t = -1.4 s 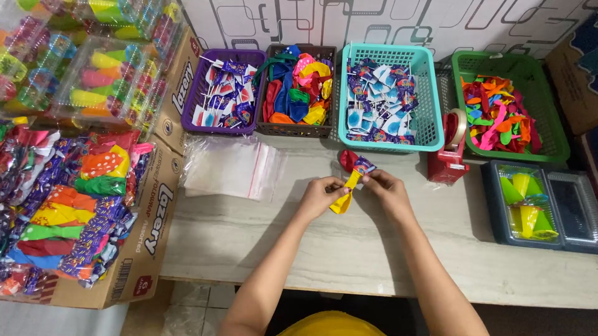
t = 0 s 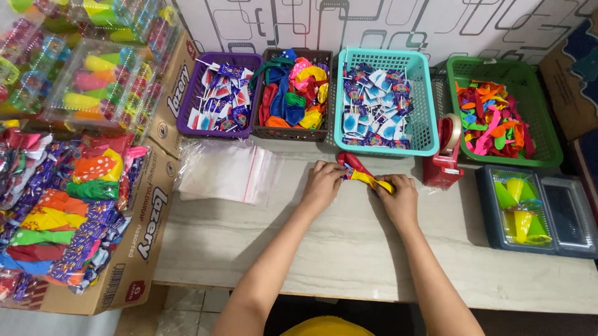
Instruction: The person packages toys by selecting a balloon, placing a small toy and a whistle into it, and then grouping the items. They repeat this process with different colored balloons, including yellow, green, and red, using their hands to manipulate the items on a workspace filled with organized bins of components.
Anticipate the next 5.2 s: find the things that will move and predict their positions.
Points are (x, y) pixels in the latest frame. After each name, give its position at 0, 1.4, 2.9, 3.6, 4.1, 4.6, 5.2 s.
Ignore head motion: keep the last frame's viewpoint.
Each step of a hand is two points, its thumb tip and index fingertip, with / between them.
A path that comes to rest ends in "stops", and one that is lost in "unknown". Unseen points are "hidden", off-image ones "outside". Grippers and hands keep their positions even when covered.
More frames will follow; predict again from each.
yellow balloon with lollipop inserted: (371, 181) hidden (381, 190) stops
green balloon: (295, 100) (290, 99) (335, 121) (355, 168) (353, 176) stops
left hand: (339, 179)/(348, 174) (279, 98)/(282, 91) (311, 119)/(313, 114) (332, 165)/(334, 163) (330, 175)/(330, 170) (358, 130)/(362, 126) (376, 127)/(376, 129)
right hand: (376, 186)/(380, 181) (298, 103)/(298, 95) (339, 126)/(342, 116) (377, 178)/(375, 170) (377, 180)/(376, 173) (410, 134)/(411, 122) (392, 133)/(393, 125)

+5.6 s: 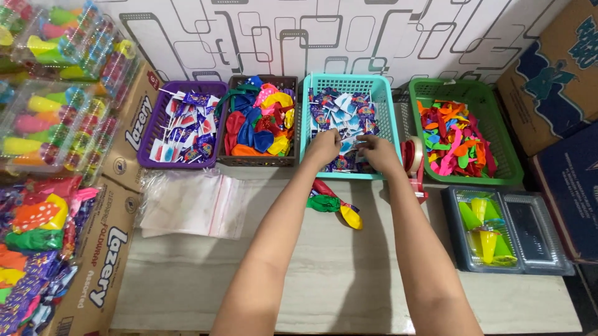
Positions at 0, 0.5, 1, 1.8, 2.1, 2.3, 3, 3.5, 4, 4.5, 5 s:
green balloon: (324, 203) (324, 203) (324, 203) (311, 204) (306, 203) (318, 205) stops
blue lollipop in purple wrapper: (349, 144) (339, 145) (293, 191) (275, 200) (264, 198) (265, 200) (276, 200) (277, 208) stops
left hand: (338, 143)/(340, 143) (326, 142)/(329, 139) (282, 187)/(284, 182) (273, 206)/(268, 203) (265, 203)/(260, 200) (266, 203)/(261, 206) (269, 207)/(273, 194) (270, 208)/(273, 197) (278, 209)/(278, 201) stops
right hand: (359, 152)/(354, 139) (356, 147)/(352, 139) (323, 194)/(322, 187) (315, 199)/(312, 194) (310, 205)/(306, 201) (291, 205)/(291, 200) (279, 205)/(285, 198) (285, 206)/(292, 203) (286, 204)/(291, 200) (284, 206)/(284, 202) (284, 206)/(282, 202)

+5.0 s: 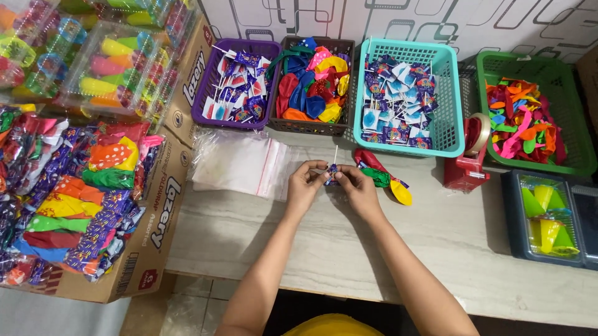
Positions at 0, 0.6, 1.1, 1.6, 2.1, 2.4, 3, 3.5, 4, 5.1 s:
green balloon: (377, 176) (377, 176) (355, 175) (354, 175) (345, 180) (343, 177) (347, 176) (343, 178) (345, 182) (341, 189)
blue lollipop in purple wrapper: (333, 174) (334, 174) (313, 170) (310, 173) (310, 173) (314, 175) (318, 175) (316, 172) (319, 174) (321, 169)
left hand: (330, 175)/(327, 165) (329, 174)/(330, 168) (312, 168)/(317, 165) (307, 171)/(313, 167) (308, 171)/(315, 168) (311, 171)/(318, 170) (322, 174)/(327, 168) (319, 173)/(321, 166) (323, 174)/(319, 167) (319, 172)/(316, 167)
right hand: (336, 173)/(334, 169) (336, 175)/(338, 172) (360, 172)/(358, 167) (345, 177)/(346, 172) (341, 176)/(339, 168) (339, 178)/(337, 171) (332, 178)/(332, 170) (331, 179)/(331, 172) (329, 179)/(329, 171) (328, 175)/(327, 167)

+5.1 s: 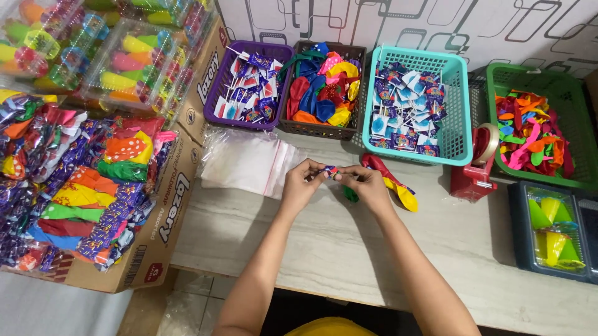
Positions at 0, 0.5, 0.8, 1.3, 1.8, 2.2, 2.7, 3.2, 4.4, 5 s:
green balloon: (349, 191) (348, 191) (347, 193) (343, 194) (340, 192) (332, 193) (333, 200) (330, 201) (333, 191) (332, 194)
blue lollipop in purple wrapper: (330, 172) (326, 165) (325, 166) (324, 166) (324, 162) (316, 163) (317, 167) (320, 170) (315, 162) (316, 164)
left hand: (328, 174)/(325, 169) (329, 176)/(329, 162) (326, 176)/(326, 167) (320, 178)/(320, 175) (322, 175)/(319, 159) (320, 172)/(314, 152) (317, 171)/(316, 160) (322, 173)/(322, 164) (316, 177)/(314, 175) (315, 178)/(317, 174)
right hand: (337, 177)/(336, 170) (335, 171)/(337, 167) (334, 172)/(334, 168) (329, 181)/(330, 171) (332, 180)/(333, 165) (327, 177)/(326, 167) (326, 176)/(326, 172) (333, 172)/(333, 174) (327, 175)/(325, 172) (326, 177)/(324, 176)

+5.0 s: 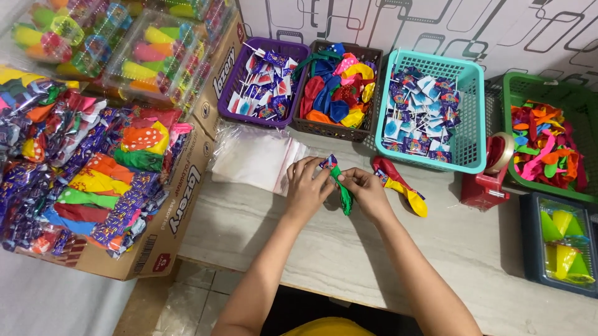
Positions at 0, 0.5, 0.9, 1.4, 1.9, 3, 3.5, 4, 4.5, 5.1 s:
green balloon: (344, 194) (342, 195) (343, 195) (348, 191) (346, 181) (334, 152) (341, 172) (389, 181) stops
blue lollipop in purple wrapper: (329, 163) (333, 165) (327, 164) (324, 164) (318, 168) (343, 183) (370, 189) (418, 192) stops
left hand: (328, 177)/(329, 174) (328, 176)/(329, 175) (323, 176)/(323, 175) (329, 175)/(318, 149) (323, 167)/(329, 160) (339, 168)/(329, 162) (331, 166)/(327, 154) (370, 175)/(374, 170) (368, 171)/(373, 165) (404, 122)/(415, 118)
right hand: (339, 177)/(336, 176) (339, 180)/(337, 179) (335, 188)/(334, 184) (339, 184)/(339, 183) (344, 186)/(344, 184) (346, 186)/(348, 175) (370, 190)/(372, 179) (424, 193)/(427, 185) (435, 191)/(436, 186) (456, 138)/(457, 131)

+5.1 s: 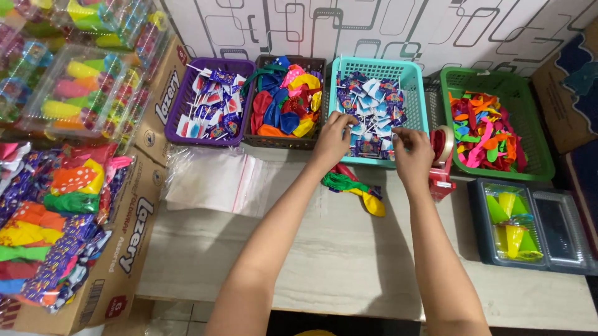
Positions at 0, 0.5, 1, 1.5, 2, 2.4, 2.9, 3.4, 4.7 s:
blue lollipop in purple wrapper: hidden hidden hidden (369, 112) (328, 139) (280, 172) (278, 178) (280, 176) hidden
blue lollipop in purple wrapper: hidden hidden hidden (390, 114) (362, 137) (330, 171) (300, 195) (300, 195) (292, 169)
left hand: (347, 129)/(356, 123) (368, 127)/(367, 104) (363, 132)/(371, 120) (362, 116)/(367, 110) (320, 140)/(321, 123) (277, 179)/(274, 167) (277, 186)/(277, 178) (284, 191)/(290, 182) (285, 179)/(291, 166)
right hand: (397, 138)/(396, 131) (381, 124)/(397, 101) (377, 130)/(377, 118) (379, 122)/(387, 115) (361, 140)/(365, 137) (327, 177)/(333, 168) (305, 206)/(303, 194) (315, 199)/(308, 187) (300, 174)/(301, 173)

